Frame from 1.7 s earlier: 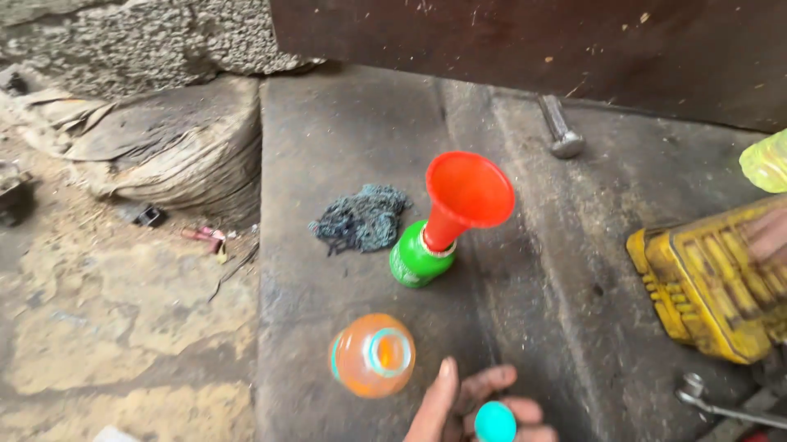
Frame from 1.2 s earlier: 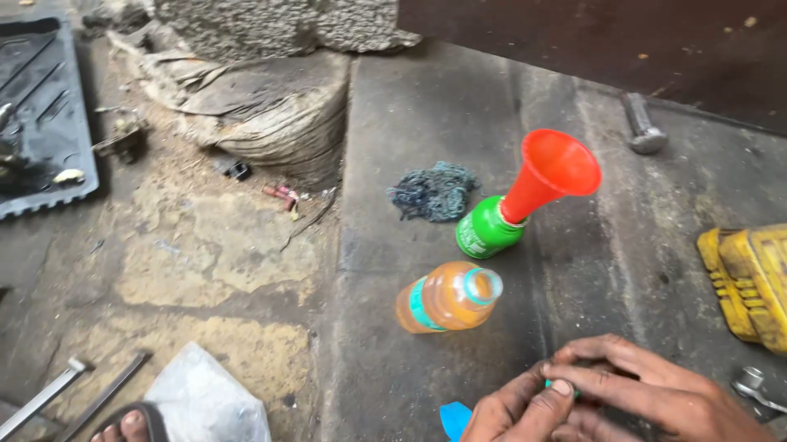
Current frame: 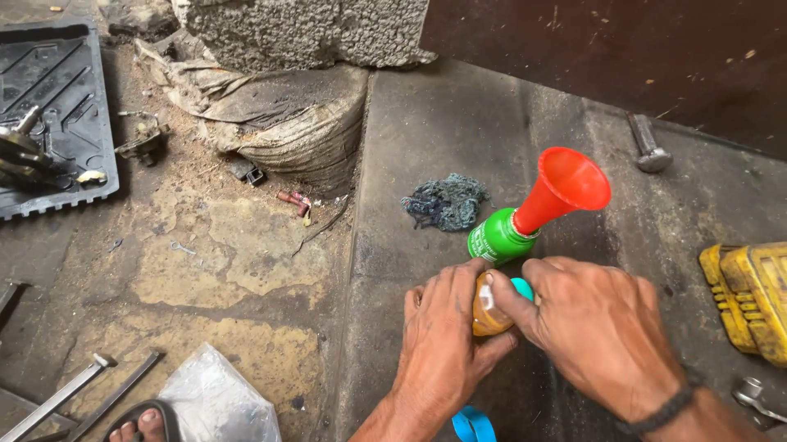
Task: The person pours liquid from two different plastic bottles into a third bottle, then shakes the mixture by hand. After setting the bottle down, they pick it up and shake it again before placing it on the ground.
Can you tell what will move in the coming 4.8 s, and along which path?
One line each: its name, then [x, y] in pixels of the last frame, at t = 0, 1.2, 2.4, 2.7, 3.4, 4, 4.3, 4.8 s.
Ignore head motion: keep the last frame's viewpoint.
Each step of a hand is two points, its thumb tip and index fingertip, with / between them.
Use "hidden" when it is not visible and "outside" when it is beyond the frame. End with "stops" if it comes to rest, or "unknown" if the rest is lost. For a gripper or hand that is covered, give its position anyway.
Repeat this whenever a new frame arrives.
clear plastic bottle with teal label: [489, 307] [389, 251] [405, 297] [388, 316] [388, 326] [439, 263] [386, 326] [406, 291]
teal bottle cap: [521, 290] [494, 76] [456, 182] [425, 195] [379, 225] [481, 169] [407, 206] [412, 207]
left hand: [512, 342]/[485, 262] [230, 429]/outside [156, 277]/[156, 209] outside/[277, 319] [162, 249]/[171, 231] [150, 264]/[166, 239] [269, 371]/[286, 292] [330, 411]/[312, 283]
right hand: [498, 290]/[537, 297] [473, 135]/[509, 36] [383, 267]/[421, 186] [366, 294]/[420, 165] [371, 285]/[400, 199] [481, 182]/[450, 190] [346, 339]/[411, 180] [415, 231]/[404, 211]

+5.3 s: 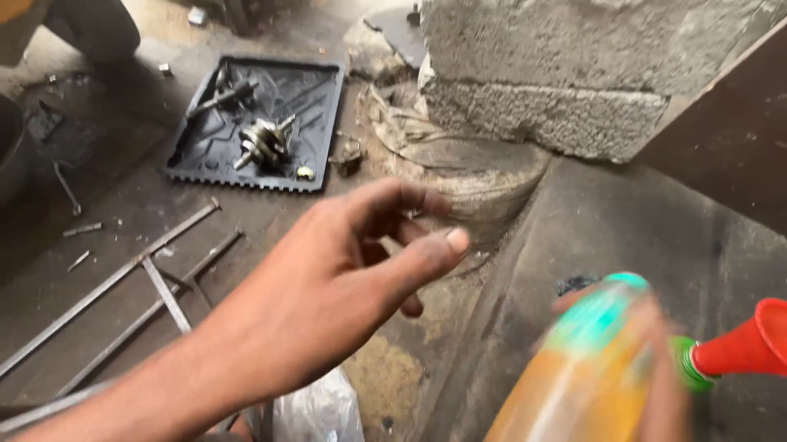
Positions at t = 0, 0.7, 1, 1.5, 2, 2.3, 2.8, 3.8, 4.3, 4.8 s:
clear plastic bottle with teal label: [584, 362] [535, 351] [563, 327] [581, 361] [552, 337] [551, 335] [546, 365] [542, 334] [557, 372] [647, 273]
teal bottle cap: [627, 282] [633, 259] [640, 265] [677, 243] [677, 226] [647, 256] [632, 257] [622, 268] [618, 258] [613, 258]
left hand: [459, 242]/[451, 222] outside/[516, 374] [540, 323]/[485, 273] [448, 195]/[437, 220] [499, 279]/[515, 318] [549, 416]/[499, 339] [470, 230]/[460, 226] [546, 425]/[495, 313] [454, 177]/[452, 201] [484, 241]/[469, 253]
right hand: [683, 271]/[622, 260] [555, 326]/[636, 241] [638, 276]/[617, 255] [677, 284]/[643, 242] [609, 303]/[673, 207] [587, 315]/[642, 240] [664, 279]/[588, 272] [574, 294]/[621, 250] [677, 286]/[604, 275] [740, 262]/[702, 245]

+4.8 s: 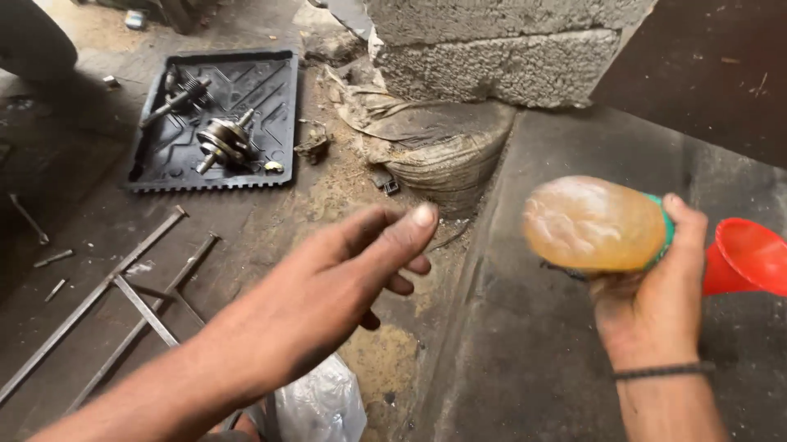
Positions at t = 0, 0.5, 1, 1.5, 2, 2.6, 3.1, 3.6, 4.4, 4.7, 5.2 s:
clear plastic bottle with teal label: [596, 227] [500, 357] [538, 328] [567, 319] [544, 359] [568, 334] [505, 313] [534, 297] [592, 299] [546, 267] [481, 361]
teal bottle cap: [554, 219] [532, 221] [628, 198] [597, 209] [576, 216] [614, 195] [606, 163] [572, 216] hidden hidden [532, 228]
left hand: [414, 225]/[417, 239] [389, 214]/[400, 240] [484, 437]/[505, 341] [419, 247]/[400, 229] [357, 190]/[372, 220] [406, 237]/[408, 245] [427, 241]/[456, 289] [525, 341]/[452, 226] [377, 181]/[400, 215] [395, 208]/[403, 222] [387, 198]/[397, 215]
right hand: [675, 201]/[647, 189] [557, 348]/[531, 215] [564, 285]/[634, 173] [617, 239]/[548, 237] [657, 243]/[580, 224] [648, 217]/[596, 191] [523, 271]/[613, 147] [590, 234]/[531, 237] [659, 230]/[578, 230] [629, 226]/[597, 222] [508, 303]/[520, 234]

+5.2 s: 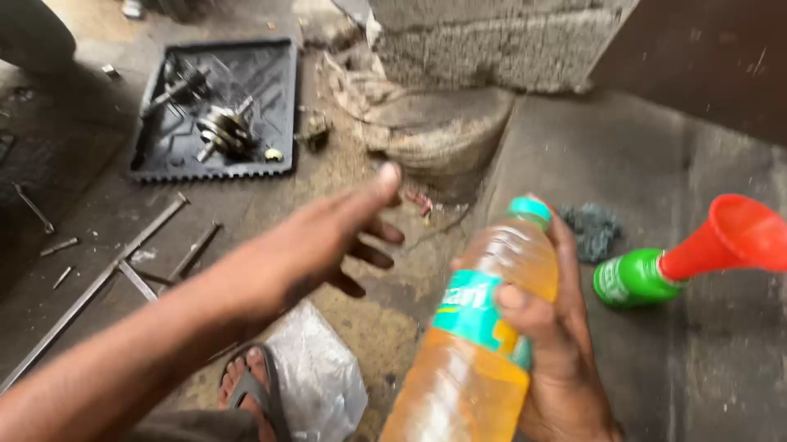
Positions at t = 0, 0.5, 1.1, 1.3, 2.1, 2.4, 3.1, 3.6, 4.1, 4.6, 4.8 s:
clear plastic bottle with teal label: [477, 338] [475, 305] [498, 299] [550, 307] [553, 248] [484, 287] [454, 348] [501, 311] [513, 251] [515, 254] [514, 259]
teal bottle cap: [530, 210] [589, 193] [561, 203] [576, 206] [651, 223] [572, 166] [479, 221] [551, 189] [606, 159] [611, 169] [594, 174]
left hand: [389, 178]/[399, 199] [414, 257]/[419, 244] [461, 285]/[408, 201] [399, 196]/[388, 181] [401, 217]/[400, 236] [458, 311]/[458, 325] [376, 154]/[383, 185] [368, 155]/[383, 195] [472, 371]/[444, 273] [493, 362]/[446, 255] [509, 368]/[464, 270]
right hand: [504, 281]/[518, 217] [497, 273]/[598, 178] [559, 226]/[534, 211] [608, 229]/[545, 230] [616, 206]/[610, 203] [518, 224]/[545, 172] [468, 302]/[483, 229] [548, 218]/[528, 215] [532, 207]/[598, 159] [541, 207]/[606, 158] [539, 214]/[602, 162]

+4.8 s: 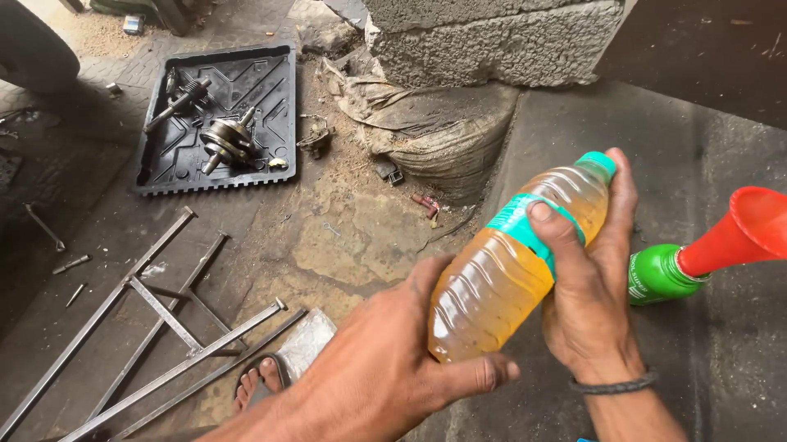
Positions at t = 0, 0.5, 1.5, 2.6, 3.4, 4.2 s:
clear plastic bottle with teal label: [516, 260] [554, 253] [485, 284] [529, 261] [493, 320] [568, 303]
teal bottle cap: [596, 166] [588, 171] [566, 184] hidden [526, 186] hidden
left hand: [516, 381]/[466, 274] [425, 182]/[397, 171] [485, 408]/[461, 278] [374, 173]/[391, 152] [404, 200]/[403, 197] [431, 247]/[410, 205]
right hand: [541, 212]/[605, 152] [627, 182]/[585, 183] [482, 275]/[561, 166] [585, 209]/[568, 208] [510, 261]/[509, 195] [632, 243]/[553, 244]

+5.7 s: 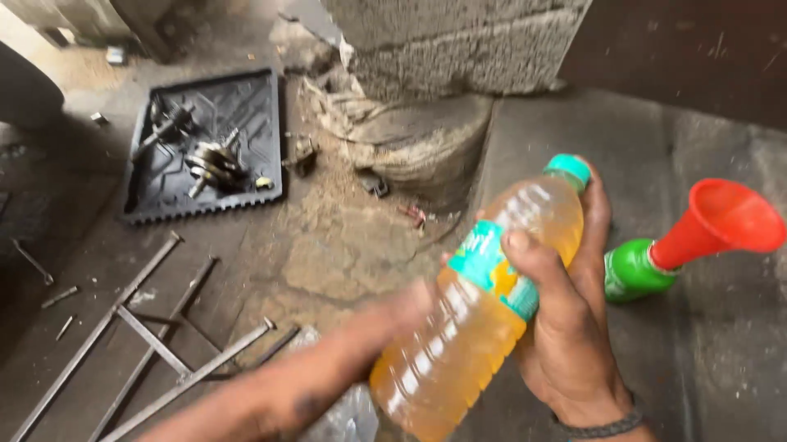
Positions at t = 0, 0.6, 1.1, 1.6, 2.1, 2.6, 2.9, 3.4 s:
clear plastic bottle with teal label: [482, 301] [516, 331] [496, 277] [527, 314] [489, 290] [474, 343] [494, 335] [516, 343]
teal bottle cap: [568, 169] [547, 215] [575, 176] [574, 158] [567, 205] [519, 218] [526, 210] [548, 219]
left hand: [424, 304]/[452, 305] [371, 212]/[372, 206] [322, 188]/[346, 219] [347, 191]/[364, 212] [485, 398]/[432, 287] [397, 224]/[395, 209] [333, 188]/[349, 181] [351, 204]/[360, 192]
right hand: [516, 240]/[552, 165] [567, 245]/[509, 253] [570, 189]/[543, 188] [559, 214]/[562, 157] [497, 257]/[571, 179] [515, 262]/[504, 219] [522, 259]/[510, 215] [550, 270]/[535, 211]

